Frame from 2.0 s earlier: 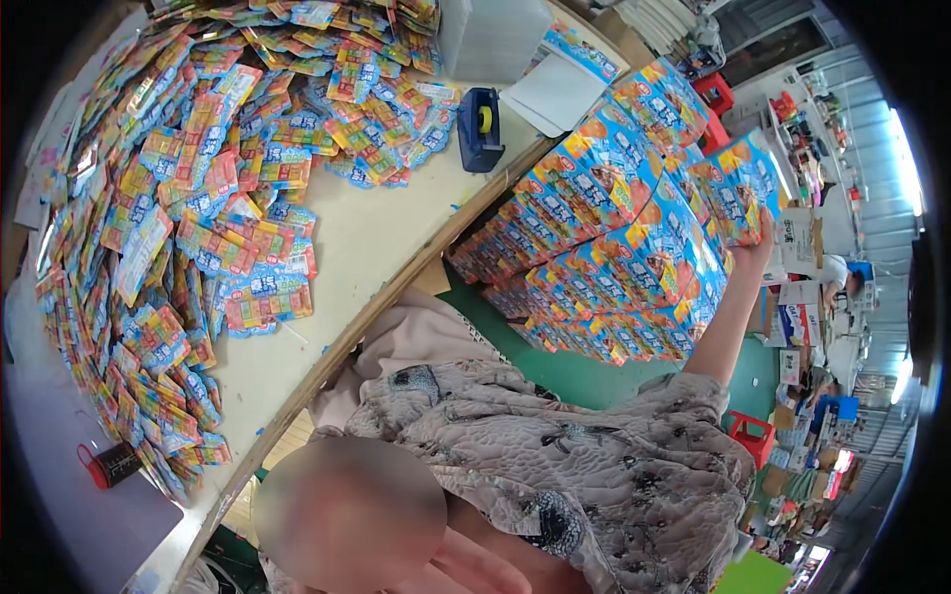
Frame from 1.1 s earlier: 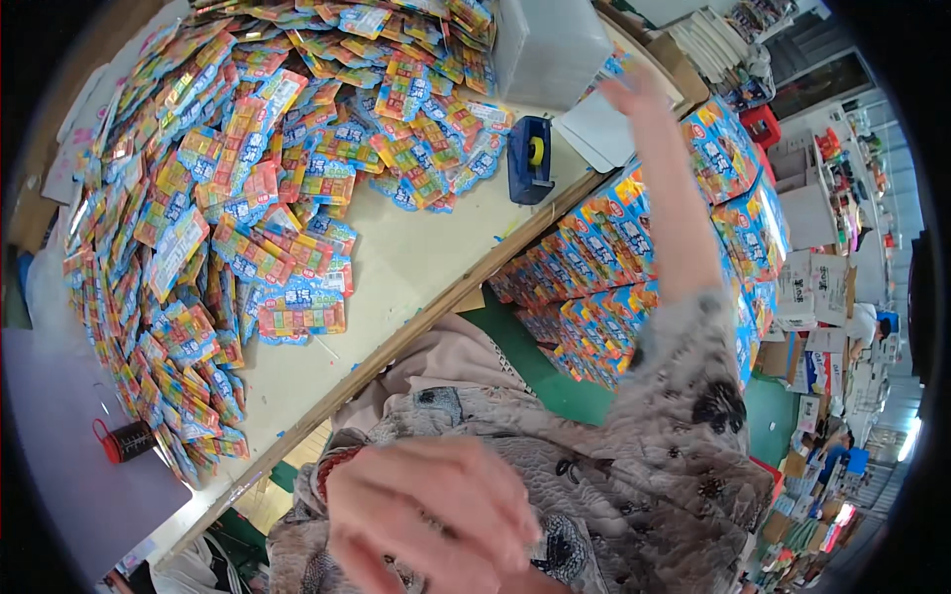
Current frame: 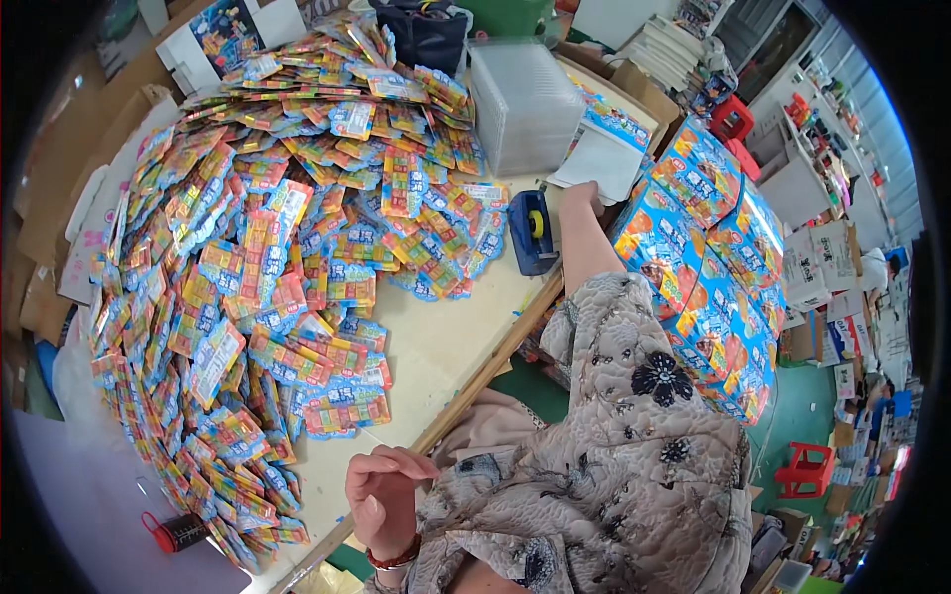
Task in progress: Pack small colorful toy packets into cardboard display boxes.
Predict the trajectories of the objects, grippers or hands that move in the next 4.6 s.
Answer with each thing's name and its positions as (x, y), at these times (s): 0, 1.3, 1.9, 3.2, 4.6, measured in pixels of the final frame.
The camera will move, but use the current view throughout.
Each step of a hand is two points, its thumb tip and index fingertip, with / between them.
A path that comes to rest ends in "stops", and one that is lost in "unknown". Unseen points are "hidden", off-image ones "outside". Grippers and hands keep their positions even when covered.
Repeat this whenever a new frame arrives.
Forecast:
folding display box with white interior: (599, 160) (581, 108) (604, 126) (606, 107) (251, 482)
flat printed box blanks: (606, 119) (544, 77) (586, 104) (588, 140) (588, 140)
left hand: (376, 506)/(395, 464) (424, 428)/(438, 413) (444, 435)/(458, 422) (427, 442)/(441, 432) (207, 493)/(195, 473)
right hand: (581, 179)/(593, 178) (646, 65)/(646, 72) (592, 95)/(578, 96) (619, 114)/(628, 122) (272, 410)/(220, 410)

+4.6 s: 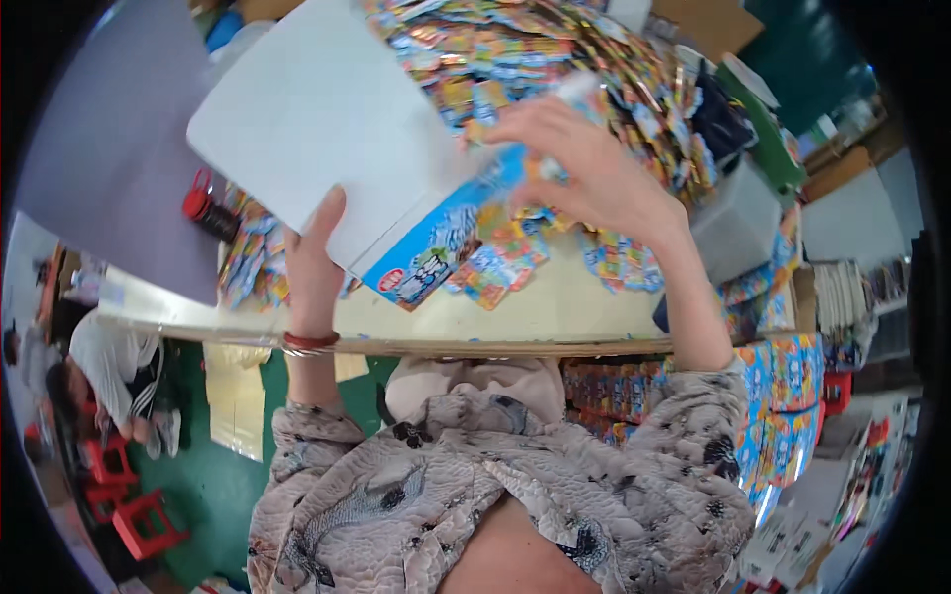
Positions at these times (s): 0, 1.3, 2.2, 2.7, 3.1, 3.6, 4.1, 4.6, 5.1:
folding display box with white interior: (409, 215) (470, 325) (443, 281) (436, 281) (452, 278) (452, 278) (452, 278) (452, 291) (459, 277)
clear ribbed plastic tray: hidden hidden hidden hidden hidden (749, 201) (637, 337) (448, 296) (459, 286)
left hand: (339, 190)/(333, 175) (426, 323)/(443, 309) (459, 346)/(467, 295) (447, 348)/(465, 294) (461, 334)/(473, 287) (485, 321)/(505, 281) (553, 351)/(527, 216) (431, 306)/(405, 255) (489, 346)/(487, 292)
right hand: (515, 189)/(497, 145) (480, 302)/(481, 300) (514, 232)/(516, 220) (739, 227)/(746, 223) (746, 219)/(748, 221) (764, 225)/(764, 211) (698, 213)/(694, 205) (436, 227)/(431, 219) (455, 224)/(440, 215)

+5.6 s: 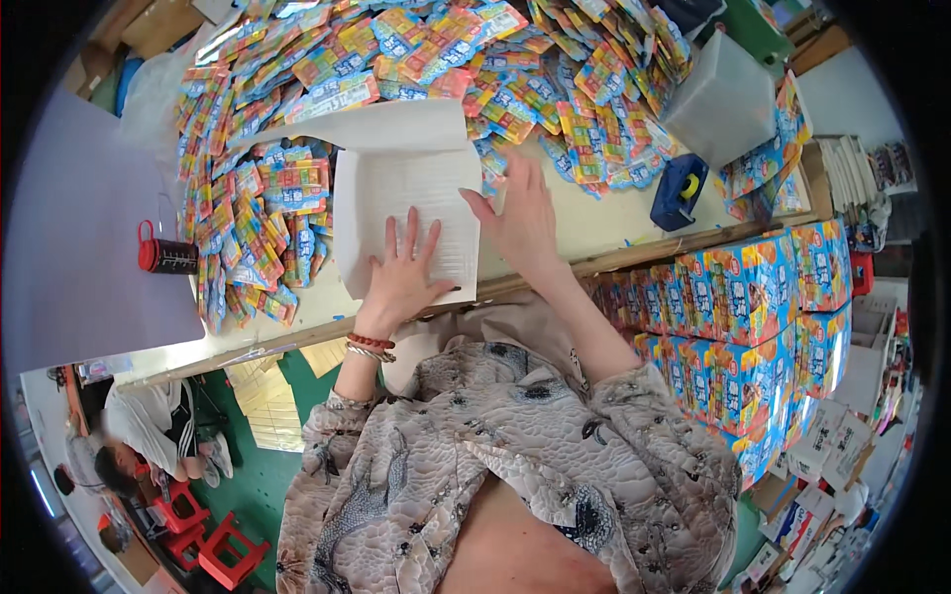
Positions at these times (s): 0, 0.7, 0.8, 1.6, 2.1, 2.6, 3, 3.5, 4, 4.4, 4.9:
folding display box with white interior: (407, 215) (327, 242) stops
clear ribbed plastic tray: (416, 223) (340, 243) stops
bunch of colorful toy packets: hidden hidden (593, 153) (572, 130) (574, 166) (535, 217) (527, 220) (509, 214) (520, 220) (525, 205) (529, 203)
left hand: (454, 281)/(437, 222) (387, 275)/(358, 226) (377, 276)/(351, 228) (579, 145)/(562, 138) (565, 168)/(544, 153) (521, 204)/(513, 183) (546, 229)/(523, 189) (531, 220)/(510, 194) (498, 188)/(514, 186) (534, 214)/(514, 186) (533, 219)/(516, 186)
right hand: (468, 196)/(478, 160) (395, 220)/(400, 194) (457, 205)/(455, 188) (573, 161)/(606, 133) (591, 180)/(595, 165) (599, 199)/(596, 199) (596, 173)/(591, 165) (593, 147)/(592, 148) (581, 178)/(574, 181) (579, 194)/(586, 167) (571, 179)/(567, 165)

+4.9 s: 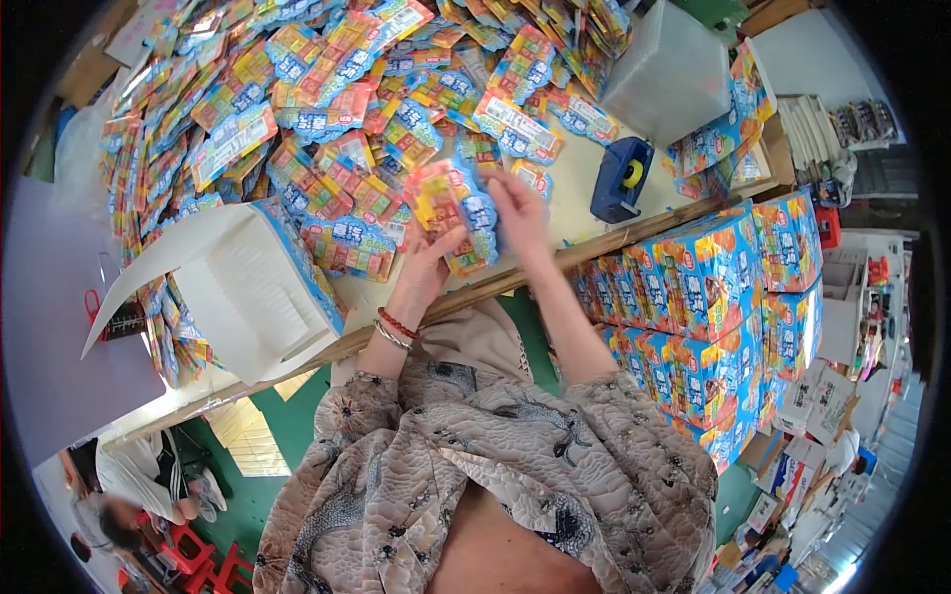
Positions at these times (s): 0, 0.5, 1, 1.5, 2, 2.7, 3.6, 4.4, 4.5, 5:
bunch of colorful toy packets: (452, 215) (438, 242) (436, 228) (441, 212) (471, 249) (468, 263) (473, 258) (465, 242) (461, 238) (466, 224)
left hand: (457, 232)/(437, 197) (426, 254)/(426, 226) (435, 242)/(430, 215) (454, 225)/(440, 197) (473, 283)/(411, 213) (454, 277)/(425, 228) (461, 285)/(444, 240) (461, 283)/(435, 230) (459, 281)/(431, 227) (452, 278)/(421, 223)
right hand: (494, 182)/(490, 166) (509, 258)/(511, 191) (517, 192)/(518, 180) (479, 219)/(476, 184) (505, 261)/(482, 213) (502, 232)/(488, 221) (487, 201)/(496, 181) (523, 150)/(512, 123) (525, 156)/(516, 129) (529, 179)/(531, 158)

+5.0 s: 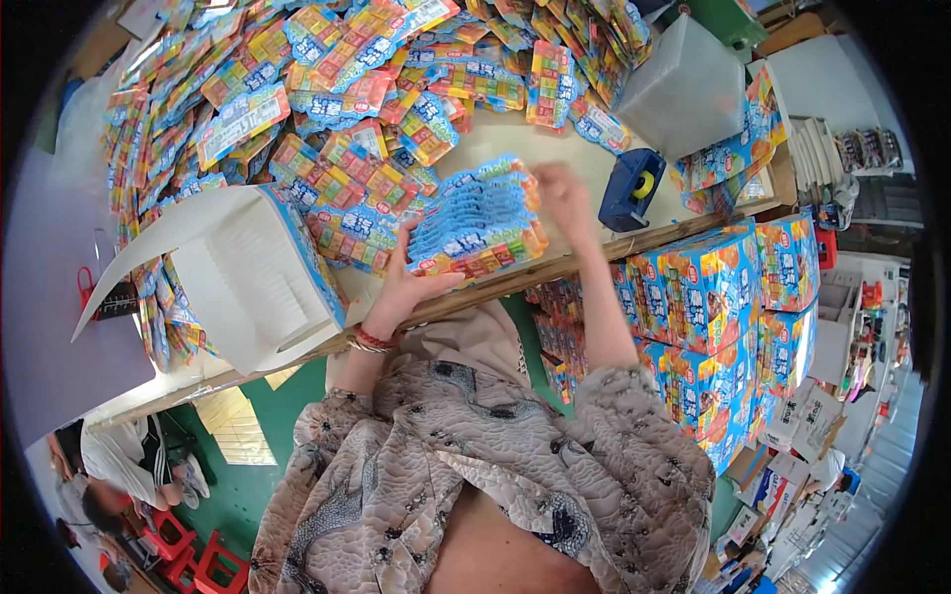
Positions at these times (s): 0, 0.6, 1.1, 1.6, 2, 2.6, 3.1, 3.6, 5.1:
bunch of colorful toy packets: (475, 223) (484, 249) (485, 247) (495, 232) (496, 224) (495, 227) (499, 229) (495, 235) (262, 323)
left hand: (458, 277)/(429, 219) (467, 285)/(447, 227) (471, 289)/(445, 222) (484, 269)/(428, 182) stops
right hand: (539, 183)/(542, 162) (533, 100)/(541, 94) (509, 113)/(517, 98) (501, 209)/(493, 193) (590, 197)/(534, 166) (567, 201)/(538, 182) (546, 211)/(533, 191) (541, 209)/(531, 192) (333, 254)/(335, 204)

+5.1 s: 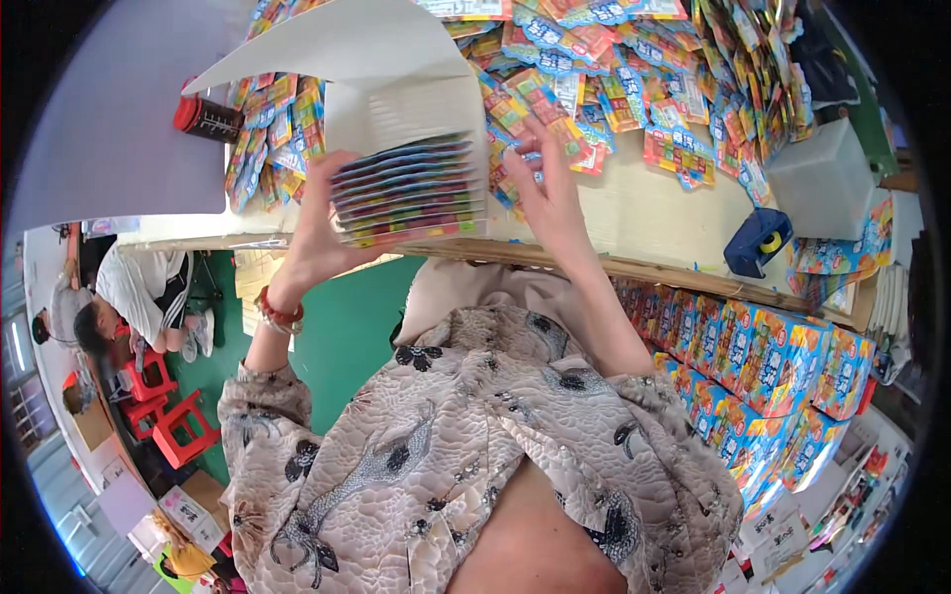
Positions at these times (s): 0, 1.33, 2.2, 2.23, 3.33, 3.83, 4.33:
bunch of colorful toy packets: (404, 190) (433, 182) stops
small bunch of colorful toy packets: (542, 116) (542, 116) (569, 129) (572, 135) (637, 194) (619, 210) (630, 190)
left hand: (390, 237)/(348, 151) (404, 218)/(404, 139) (540, 278)/(537, 229) (548, 270)/(542, 230) (613, 211)/(606, 184) (614, 205)/(604, 188) (615, 213)/(603, 154)
right hand: (507, 160)/(525, 118) (468, 226)/(469, 223) (563, 160)/(595, 137) (571, 166)/(602, 144) (691, 219)/(697, 208) (651, 203)/(628, 184) (671, 182)/(687, 180)

